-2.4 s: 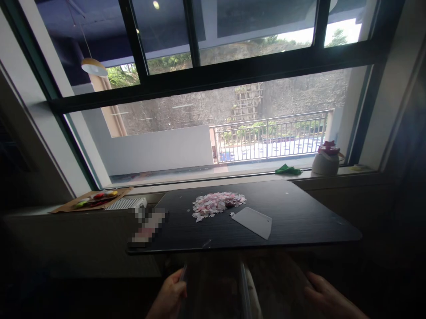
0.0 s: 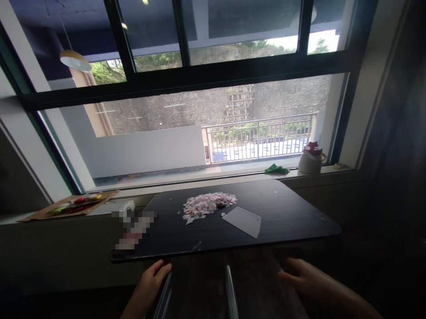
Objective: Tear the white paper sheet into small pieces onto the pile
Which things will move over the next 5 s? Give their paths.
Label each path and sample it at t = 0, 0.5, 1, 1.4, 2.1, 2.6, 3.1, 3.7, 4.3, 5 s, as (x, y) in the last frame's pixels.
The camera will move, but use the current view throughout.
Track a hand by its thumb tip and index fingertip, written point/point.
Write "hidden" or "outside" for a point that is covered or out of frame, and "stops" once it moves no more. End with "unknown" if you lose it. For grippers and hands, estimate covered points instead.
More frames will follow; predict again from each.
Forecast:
translucent plastic scraper: (242, 222) (242, 222) (247, 222) (250, 209) (240, 208) (240, 209) (239, 209) (240, 209) (239, 211) (237, 214)
small paper scrap: hidden hidden hidden hidden hidden hidden hidden (223, 221) (226, 225) (226, 232)
left hand: (171, 262)/(172, 263) (175, 218)/(178, 217) (182, 225)/(185, 223) (183, 225)/(184, 220) (182, 225)/(184, 221) (220, 224)/(222, 224) (210, 219)/(213, 215) (214, 219)/(216, 221) (184, 217)/(186, 216) (182, 224)/(183, 219)
right hand: (280, 273)/(283, 277) (261, 222)/(262, 212) (255, 224)/(257, 210) (260, 201)/(258, 205) (248, 207)/(247, 204) (249, 206)/(247, 202) (248, 206)/(247, 202) (248, 206)/(247, 202) (249, 208)/(246, 204) (248, 210)/(244, 206)

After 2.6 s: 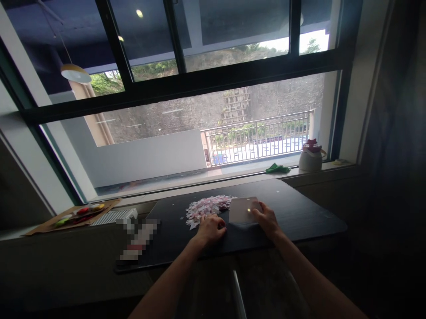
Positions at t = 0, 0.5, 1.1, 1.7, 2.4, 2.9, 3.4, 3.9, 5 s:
translucent plastic scraper: (243, 211) (242, 211) (243, 212) (242, 214) (240, 217) (242, 221) (241, 223) (241, 225) (239, 220)
small paper scrap: hidden hidden (227, 224) (230, 229) (231, 236) (234, 246) (235, 248) (235, 254) hidden
small paper scrap: hidden hidden hidden (221, 228) (221, 228) (221, 228) (221, 228) (221, 228) (231, 241)
left hand: (224, 228)/(225, 227) (213, 223)/(216, 218) (218, 223)/(220, 225) (187, 223)/(189, 221) (185, 230)/(186, 224) stops
right hand: (251, 208)/(250, 204) (250, 208)/(250, 204) (250, 208)/(249, 204) (251, 210)/(249, 206) (251, 211)/(247, 208) stops

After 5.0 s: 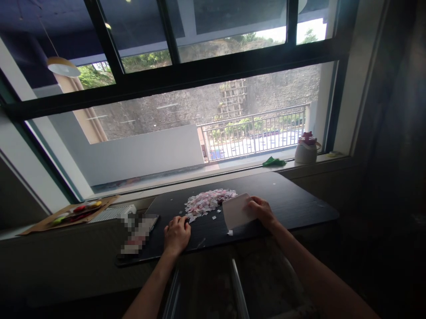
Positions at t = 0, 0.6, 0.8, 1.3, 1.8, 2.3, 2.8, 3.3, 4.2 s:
translucent plastic scraper: (238, 212) (241, 212) (241, 214) (242, 214) (242, 216) (231, 200) (232, 208) (248, 211) (259, 216)
right hand: (248, 204)/(244, 202) (253, 204)/(248, 203) (253, 205)/(248, 205) (254, 203)/(249, 204) (254, 204)/(249, 204) (240, 200)/(240, 196) (242, 202)/(239, 201) (256, 204)/(252, 203) (267, 209)/(265, 205)

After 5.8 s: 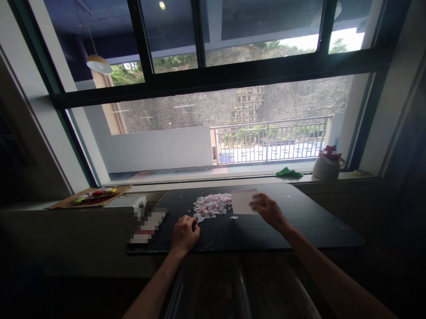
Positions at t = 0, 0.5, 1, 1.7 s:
translucent plastic scraper: (245, 202) (252, 207) (250, 215) (265, 221)
right hand: (252, 205)/(250, 200) (261, 210)/(260, 205) (263, 213)/(260, 209) (275, 216)/(271, 212)

